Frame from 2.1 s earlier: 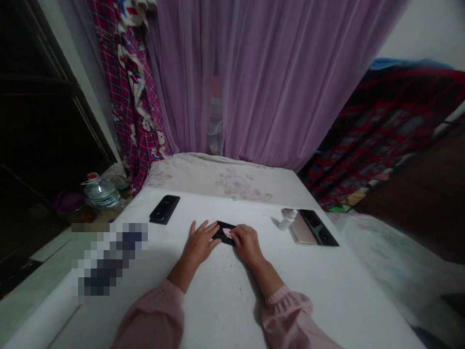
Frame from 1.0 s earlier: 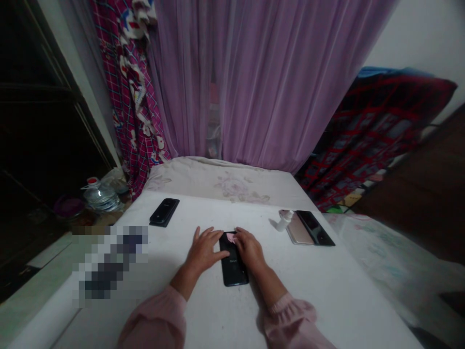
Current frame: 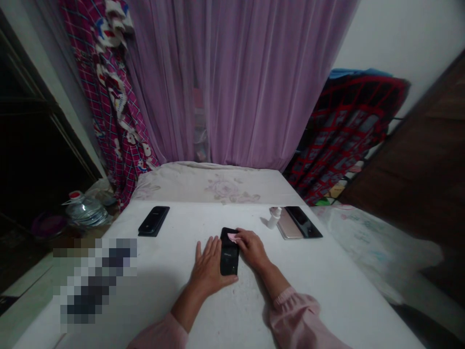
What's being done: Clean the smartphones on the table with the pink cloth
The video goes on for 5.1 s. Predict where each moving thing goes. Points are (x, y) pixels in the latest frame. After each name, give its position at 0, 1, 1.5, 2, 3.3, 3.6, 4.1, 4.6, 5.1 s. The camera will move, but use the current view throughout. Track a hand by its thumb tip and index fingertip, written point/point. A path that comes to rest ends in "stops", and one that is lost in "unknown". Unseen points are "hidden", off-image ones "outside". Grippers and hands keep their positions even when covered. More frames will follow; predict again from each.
pink cloth: (233, 238) (232, 225) (229, 230) (226, 233) (231, 232) (240, 233) (247, 242) (246, 247) (252, 246)
right hand: (238, 238)/(233, 237) (236, 225)/(234, 225) (234, 231)/(232, 231) (231, 232)/(227, 232) (236, 233)/(232, 234) (246, 236)/(241, 236) (252, 246)/(247, 240) (252, 252)/(246, 246) (257, 251)/(251, 244)

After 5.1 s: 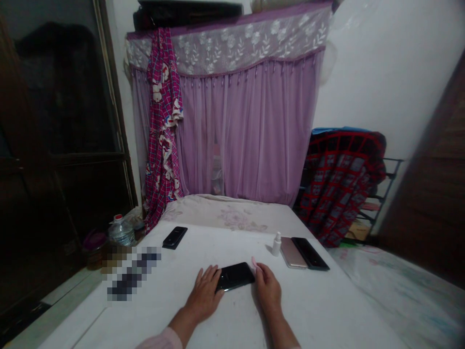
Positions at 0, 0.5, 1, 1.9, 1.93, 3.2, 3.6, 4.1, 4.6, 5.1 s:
black smartphone: (235, 276) (236, 277) (239, 267) stops
pink cloth: (254, 265) (248, 263) (251, 260) (250, 260) (250, 260) (250, 259) (251, 259) (251, 258) (257, 255) (257, 256)
left hand: (222, 290)/(222, 271) (226, 285)/(226, 263) (232, 274)/(229, 256) stops
right hand: (258, 268)/(255, 265) (254, 266)/(250, 263) (255, 262)/(252, 259) (255, 261)/(252, 260) (255, 261)/(252, 260) (255, 261)/(252, 260) (255, 260)/(252, 260) (255, 259)/(253, 259) (259, 257)/(259, 254) (260, 258)/(260, 255)

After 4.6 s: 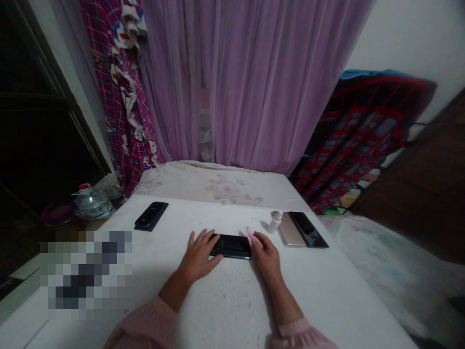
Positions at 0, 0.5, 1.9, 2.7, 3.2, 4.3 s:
black smartphone: (230, 246) (230, 247) (231, 247) (232, 246) (231, 247) (220, 257)
pink cloth: (250, 236) (250, 236) (245, 244) (246, 245) (243, 239) (226, 244)
right hand: (254, 239)/(252, 234) (254, 240)/(253, 234) (253, 252)/(247, 243) (254, 254)/(247, 246) (250, 243)/(244, 238) (231, 248)/(226, 245)

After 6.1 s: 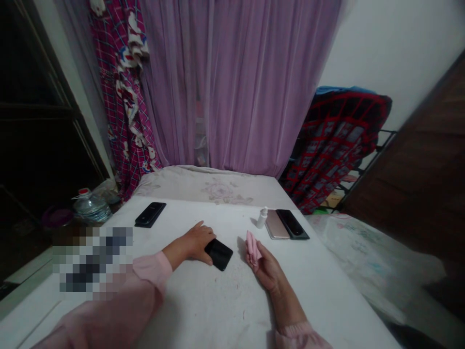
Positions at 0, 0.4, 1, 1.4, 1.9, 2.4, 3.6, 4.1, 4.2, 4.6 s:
black smartphone: (216, 252) (198, 230) (215, 238) (219, 241) (226, 239) (227, 238) (294, 220) (290, 220) stops
pink cloth: (253, 249) (253, 247) (253, 247) (253, 246) (243, 235) hidden (250, 247) stops
left hand: (212, 265)/(217, 242) (208, 228)/(196, 220) (203, 237)/(220, 226) (209, 250)/(216, 233) (223, 253)/(218, 231) (225, 252)/(220, 231) (219, 239)/(220, 221) (218, 239)/(219, 220) (217, 240)/(219, 221) (195, 225)/(192, 211)
right hand: (254, 241)/(249, 239) (253, 240)/(249, 239) (255, 241)/(251, 236) (257, 239)/(252, 234) (247, 239)/(242, 231) (247, 239)/(243, 236) (306, 229)/(304, 235) unknown

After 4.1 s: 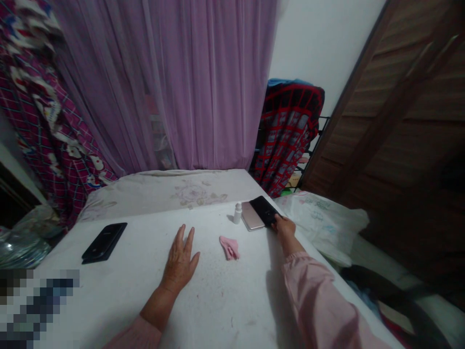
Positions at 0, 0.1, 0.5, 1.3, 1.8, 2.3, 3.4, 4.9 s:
pink cloth: (230, 247) (230, 247) (230, 247) (230, 247) (229, 246) (228, 244) (213, 249) (221, 249)
small dark rounded smartphone: (102, 241) (102, 241) (102, 241) (126, 232) (212, 253) (214, 248) (205, 261) (209, 258)
left hand: (195, 250)/(193, 229) (194, 251)/(193, 230) (167, 241)/(160, 225) (123, 239)/(115, 228) (182, 238)/(186, 239) (218, 265)/(212, 241) (205, 269)/(202, 251) (204, 272)/(201, 251)

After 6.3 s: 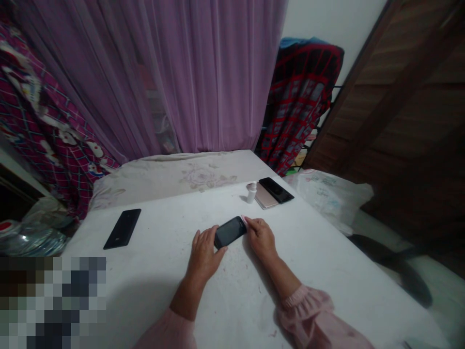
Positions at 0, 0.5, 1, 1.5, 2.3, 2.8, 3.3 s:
pink cloth: (246, 221) (244, 219) (236, 221) (233, 223) (243, 218) stops
left hand: (221, 245)/(219, 227) (217, 239)/(221, 225) (217, 237)/(222, 228) (219, 237)/(223, 230) (219, 237)/(223, 229) (218, 236)/(222, 229) (210, 233)/(210, 226)
right hand: (251, 225)/(243, 217) (249, 224)/(240, 214) (245, 227)/(234, 218) (242, 229)/(232, 221) (248, 222)/(241, 213) (248, 223)/(240, 215) (250, 224)/(242, 217)

